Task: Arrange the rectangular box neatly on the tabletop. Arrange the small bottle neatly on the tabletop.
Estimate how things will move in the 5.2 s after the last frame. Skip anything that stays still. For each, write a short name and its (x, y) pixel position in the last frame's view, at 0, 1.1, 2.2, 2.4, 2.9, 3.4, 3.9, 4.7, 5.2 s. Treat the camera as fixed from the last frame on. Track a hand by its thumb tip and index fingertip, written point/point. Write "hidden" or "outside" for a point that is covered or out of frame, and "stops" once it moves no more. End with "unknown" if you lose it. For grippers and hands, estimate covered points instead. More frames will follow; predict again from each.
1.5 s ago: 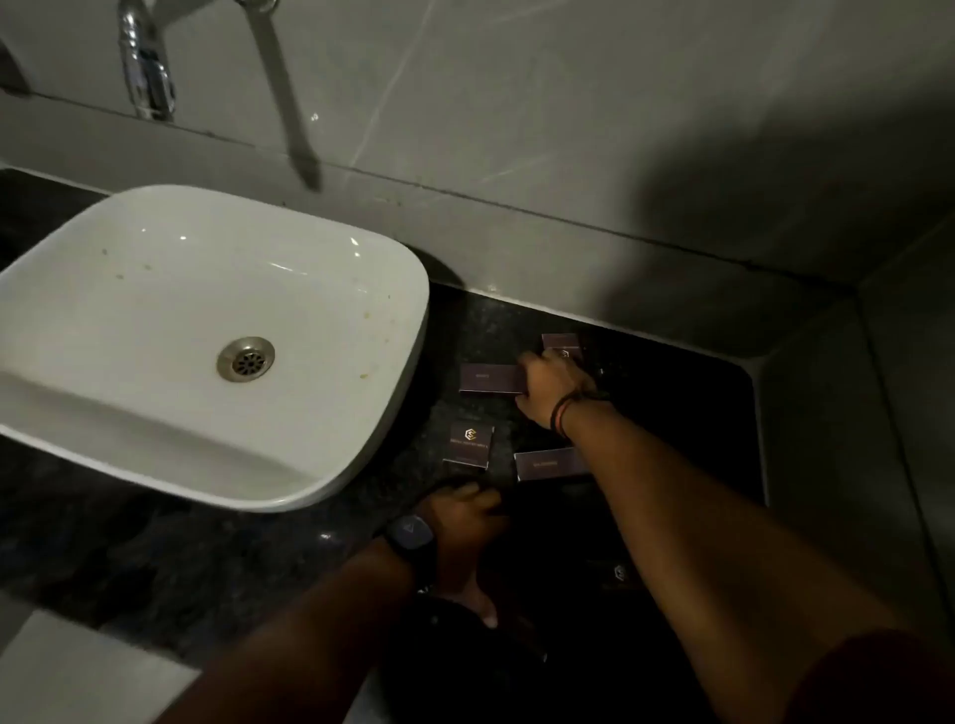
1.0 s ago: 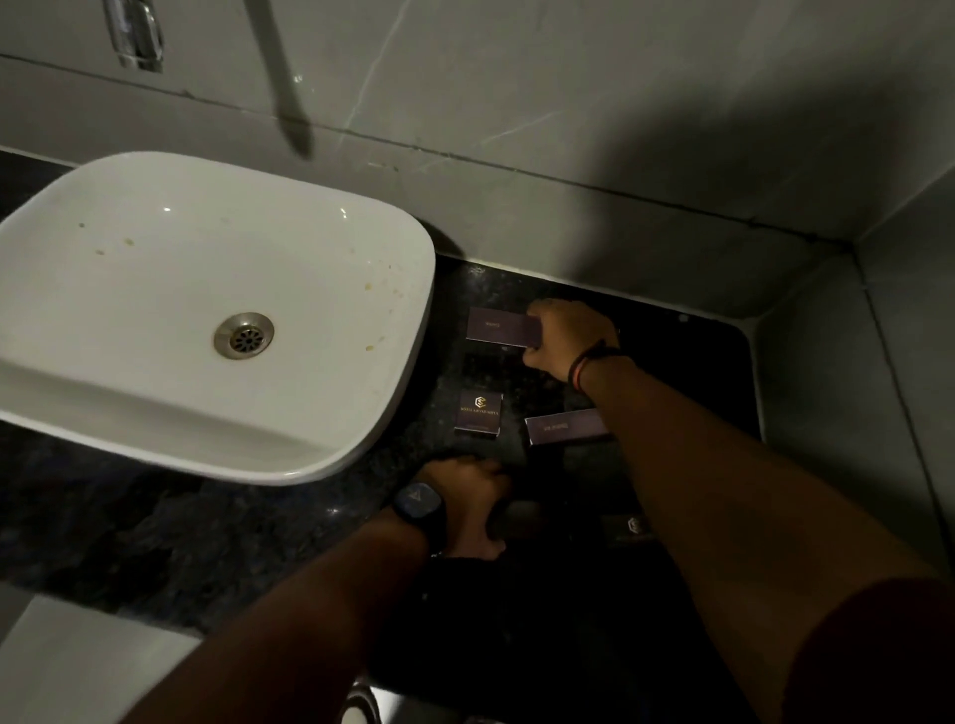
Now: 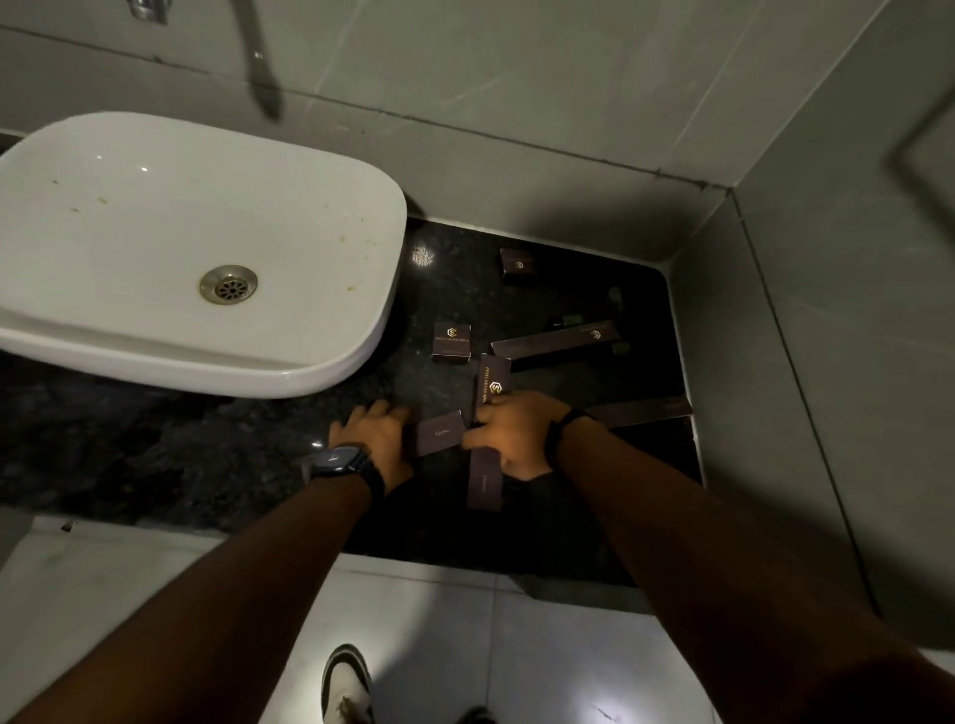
wide long brown box: (422, 437) (407, 449) (403, 439) stops
wide long brown box: (488, 431) (491, 466) (492, 448) stops
narrow long brown box: (554, 340) (554, 340) (564, 351) (554, 381) (586, 453) stops
narrow long brown box: (634, 412) (634, 412) (616, 428) (647, 446) (650, 474) (648, 454) stops
small green bottle: (563, 321) (563, 321) (563, 321) (563, 321) (563, 321) (563, 321) (571, 317) (606, 319) hidden
small yellowish bottle: (615, 349) (615, 349) (615, 349) (615, 349) (615, 349) (615, 349) (609, 336) (640, 351) hidden
left hand: (409, 466)/(410, 419) (463, 464)/(403, 422) (560, 392)/(533, 377) (565, 425)/(533, 414) (617, 500)/(573, 469) (595, 382)/(563, 354) (571, 325)/(560, 312) (608, 348)/(607, 330) (504, 335)/(485, 292)
right hand: (503, 457)/(464, 440) (480, 447)/(525, 411) (631, 447)/(646, 432) (628, 453)/(650, 451) (629, 482)/(650, 485) (644, 387)/(653, 382) (614, 345)/(601, 335) (622, 358)/(631, 356) (565, 288)/(571, 263)

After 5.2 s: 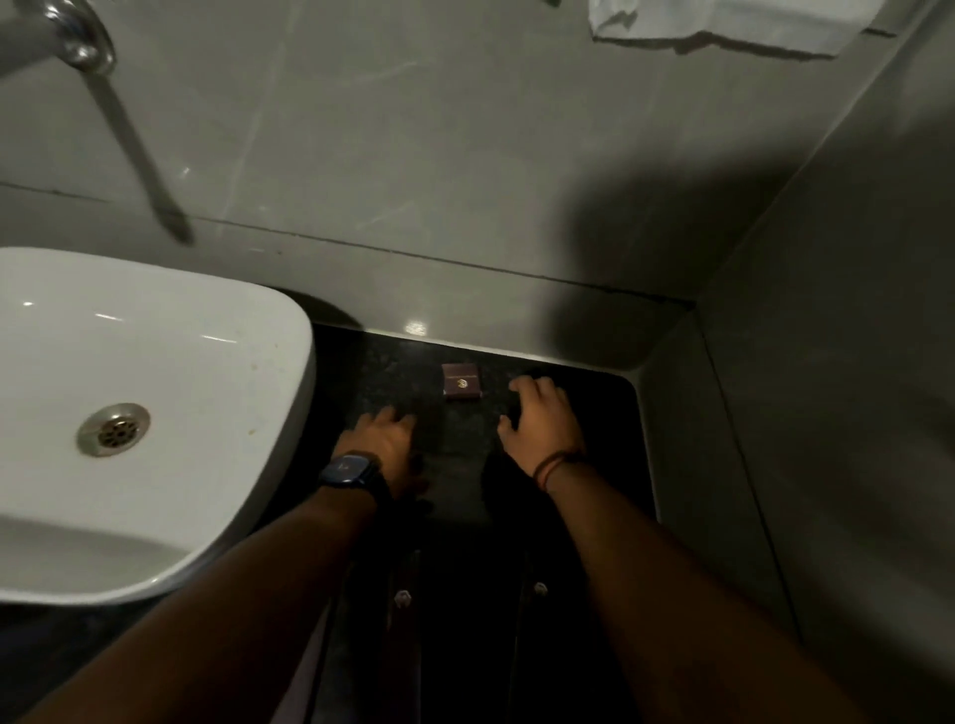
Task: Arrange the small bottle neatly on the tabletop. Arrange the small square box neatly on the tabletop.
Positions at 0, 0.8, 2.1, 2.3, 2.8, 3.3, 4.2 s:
wide long brown box: (303, 672) (303, 672) (304, 632) (302, 636) (304, 652) (302, 655) (298, 662)
wide long brown box: (401, 642) (401, 642) (394, 670) (397, 675) (397, 687) stops
small square brown box: (371, 480) (374, 469) (360, 496) (360, 496) (360, 496) (362, 495) (380, 483)
small square brown box: (461, 382) (450, 446) (426, 502) (426, 502) (426, 502) (421, 497) (440, 484)
left hand: (430, 482)/(414, 424) (384, 495)/(376, 461) (347, 664)/(281, 608) (325, 699)/(269, 638) (334, 707)/(280, 640) (351, 557)/(346, 495) (382, 511)/(376, 462)
right hand: (504, 421)/(513, 389) (446, 465)/(446, 427) (355, 646)/(426, 559) (358, 667)/(418, 595) (357, 666)/(427, 608) (431, 542)/(406, 504) (426, 516)/(437, 458)

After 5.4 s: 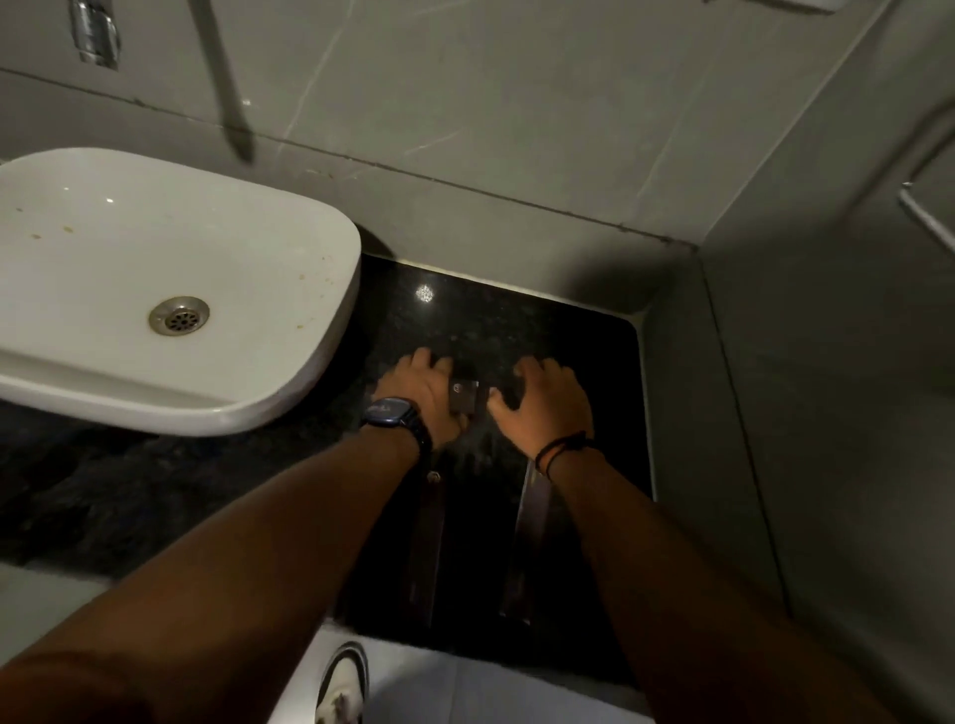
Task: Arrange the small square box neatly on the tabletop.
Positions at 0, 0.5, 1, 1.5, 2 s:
narrow long brown box: (527, 540) (541, 521) (522, 522) (512, 561) (512, 561)
small green bottle: (546, 405) (546, 405) (546, 405) (551, 402) (548, 386)
left hand: (470, 415)/(449, 362) (554, 559)/(514, 518) (555, 573)/(505, 532) (568, 425)/(555, 386) (556, 404)/(553, 391)
right hand: (492, 393)/(516, 374) (565, 547)/(610, 516) (563, 549)/(607, 528) (591, 427)/(617, 407) (580, 417)/(587, 411)

